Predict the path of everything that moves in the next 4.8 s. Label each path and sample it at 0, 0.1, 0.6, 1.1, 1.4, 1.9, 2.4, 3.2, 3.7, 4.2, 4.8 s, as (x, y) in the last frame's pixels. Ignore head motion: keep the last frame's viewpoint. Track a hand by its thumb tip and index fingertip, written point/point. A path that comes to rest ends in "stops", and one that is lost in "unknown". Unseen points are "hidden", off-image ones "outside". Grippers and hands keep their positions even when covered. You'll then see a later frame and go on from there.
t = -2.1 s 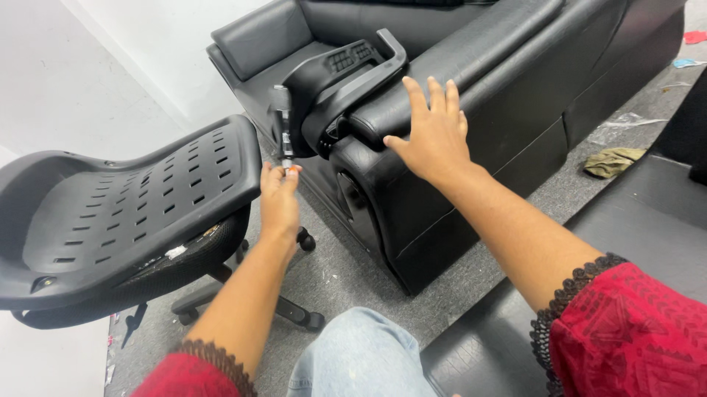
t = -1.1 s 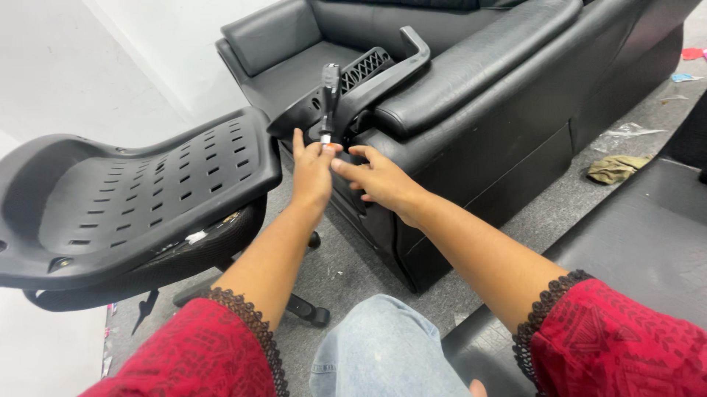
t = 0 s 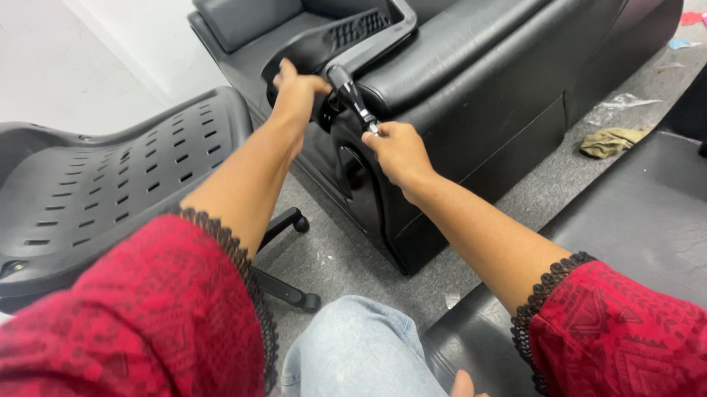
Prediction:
black-handled screwdriver: (365, 115) (375, 112) (395, 100) (361, 135) (319, 167) (288, 195) (282, 199) (255, 211) (203, 250) (132, 301) (84, 311)
black perforated chair backrest: (105, 182) (105, 182) (105, 182) (105, 182) (105, 182) (123, 184) (136, 183) (146, 194) (157, 186) stops
black plastic chair armrest: (331, 40) (342, 26) (348, 42) (330, 45) stops
left hand: (325, 84)/(281, 60) (341, 66)/(298, 37) (348, 75)/(333, 45) (273, 164)/(253, 149) (207, 205)/(191, 205) (120, 239)/(112, 263) (118, 246)/(121, 250) (137, 261)/(147, 263) (163, 249)/(203, 259) (126, 285)/(136, 279) (69, 267)/(101, 284)
right hand: (364, 137)/(366, 148) (372, 131)/(376, 146) (394, 117)/(389, 130) (370, 143)/(362, 161) (330, 181)/(329, 194) (285, 221)/(304, 229) (280, 222)/(299, 233) (253, 231)/(275, 243) (224, 265)/(230, 276) (185, 274)/(212, 281) (195, 235)/(224, 246)

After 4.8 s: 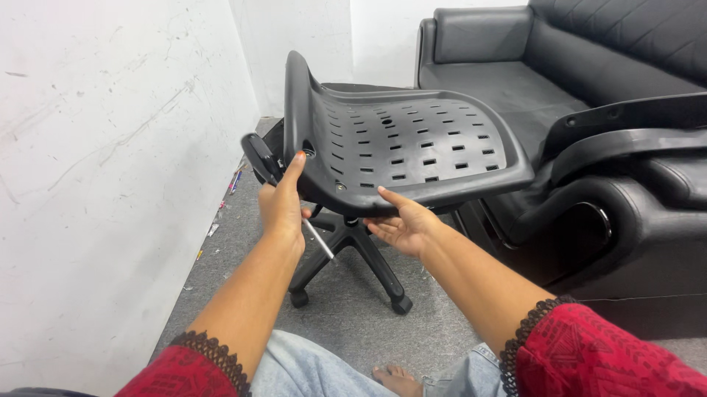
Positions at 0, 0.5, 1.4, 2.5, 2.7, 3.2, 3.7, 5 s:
black-handled screwdriver: (283, 192) (279, 185) (347, 188) (467, 164) (462, 168) (457, 198) (631, 226) outside
black perforated chair backrest: (392, 138) (394, 143) (475, 121) outside outside outside outside outside
left hand: (300, 156)/(300, 180) (317, 164)/(297, 170) (372, 158)/(365, 160) (522, 145)/(504, 155) (506, 144)/(486, 159) (499, 177)/(487, 187) (688, 230)/(649, 221) outside
right hand: (377, 188)/(376, 210) (400, 192)/(400, 207) (484, 170)/(477, 167) outside outside outside outside outside

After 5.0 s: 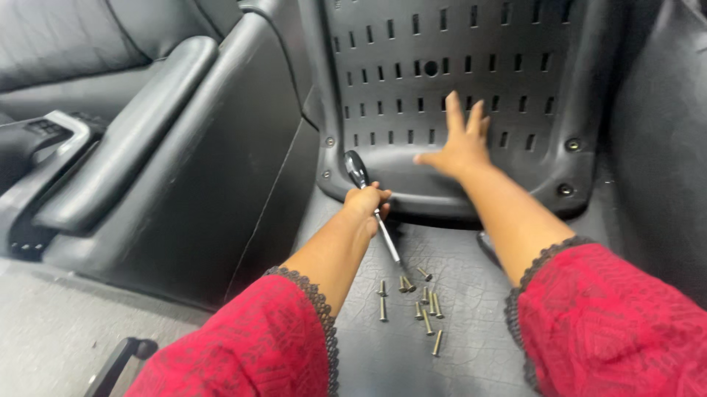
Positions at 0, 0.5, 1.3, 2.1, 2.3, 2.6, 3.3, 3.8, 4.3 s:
black-handled screwdriver: (372, 204) (361, 209) (291, 266) (151, 368) (119, 374) (120, 365) (113, 345) (123, 339) (132, 303)
black perforated chair backrest: (442, 77) (443, 86) (439, 101) (180, 372) stops
left hand: (389, 193)/(379, 182) (374, 197)/(366, 190) (303, 255)/(293, 248) (143, 339)/(168, 337) (106, 370)/(129, 363) outside outside outside outside
right hand: (416, 164)/(454, 92) (387, 207)/(395, 164) (378, 229)/(360, 188) (135, 380)/(142, 390) (128, 390)/(136, 389) outside/(115, 388) (55, 358)/(98, 350) (73, 357)/(104, 345) (80, 318)/(109, 319)

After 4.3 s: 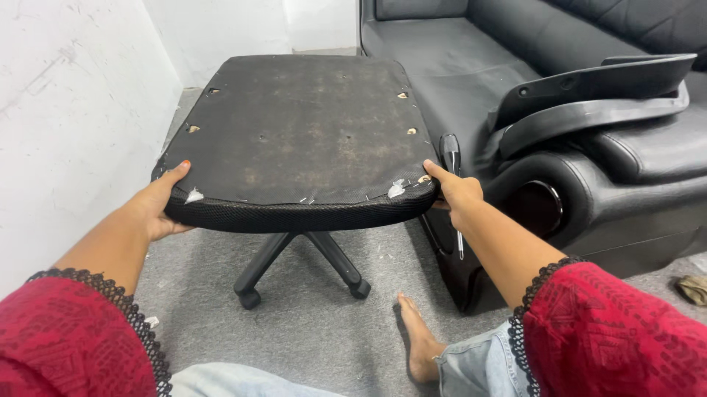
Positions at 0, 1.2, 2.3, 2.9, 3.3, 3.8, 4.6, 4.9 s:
black-handled screwdriver: (454, 190) (473, 203) (559, 211) (533, 186) (514, 181) (508, 220) (480, 229) (486, 237)
black chair seat cushion: (300, 135) (311, 180) (334, 231) (338, 245) (337, 255) (325, 276) (306, 272) (301, 271)
left hand: (186, 163)/(195, 184) (200, 174)/(199, 200) (165, 255)/(153, 294) (156, 290)/(140, 315) (146, 313)/(143, 318) (130, 340)/(116, 349) (163, 285)/(140, 260) (177, 219)/(156, 233)
right hand: (427, 164)/(430, 181) (459, 179)/(457, 194) (513, 201)/(530, 229) (506, 199)/(531, 210) (473, 188)/(507, 201) (469, 227)/(507, 245) (472, 236)/(493, 239) (478, 243)/(499, 247)

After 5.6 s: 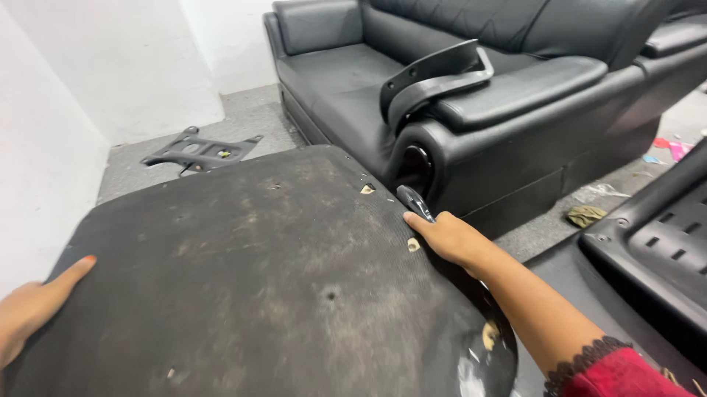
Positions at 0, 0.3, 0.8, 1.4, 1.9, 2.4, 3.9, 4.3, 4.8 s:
black-handled screwdriver: (429, 216) (441, 227) (428, 222) (388, 218) (368, 203) (367, 203) (318, 174) (181, 172) (174, 135)
black chair seat cushion: (254, 292) (265, 292) (262, 294) (271, 300) stops
black plastic chair armrest: (429, 66) (429, 66) (429, 66) (429, 66) (429, 66) (424, 63) (379, 84) (307, 133) (283, 214)
left hand: (91, 264)/(72, 308) (85, 279)/(75, 321) (196, 235)/(171, 216) (358, 232)/(354, 209) (339, 225)/(329, 212) (337, 225)/(329, 210) (304, 204)/(289, 201) (206, 209)/(181, 214) (197, 176)/(176, 180)
right hand: (406, 213)/(430, 234) (416, 224)/(439, 252) (411, 222)/(433, 225) (367, 214)/(381, 209) (410, 136)/(430, 107) (427, 103)/(438, 54) (383, 111)/(379, 89) (321, 165)/(314, 132) (256, 254)/(262, 223)

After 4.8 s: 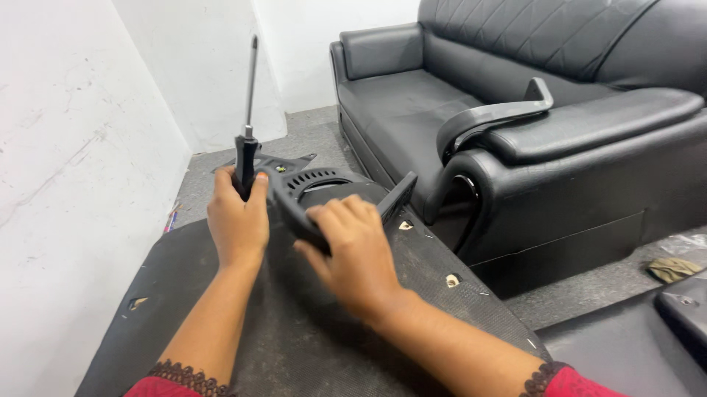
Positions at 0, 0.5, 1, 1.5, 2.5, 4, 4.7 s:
black-handled screwdriver: (247, 138) (351, 191) (377, 219) (394, 217) (444, 199) (460, 164) (416, 178)
black plastic chair armrest: (331, 204) (323, 220) (346, 232) (352, 232) (352, 226) (346, 199) (335, 196)
left hand: (261, 174)/(244, 177) (341, 228)/(330, 237) (352, 256)/(336, 247) (375, 240)/(350, 198) (393, 263)/(368, 230) (369, 246)/(371, 227) (328, 245)/(338, 207)
right hand: (302, 247)/(311, 219) (300, 322)/(294, 286) (404, 226)/(406, 189) (412, 216)/(419, 205) (427, 204)/(455, 200) (439, 165)/(452, 176) (397, 182)/(424, 176)

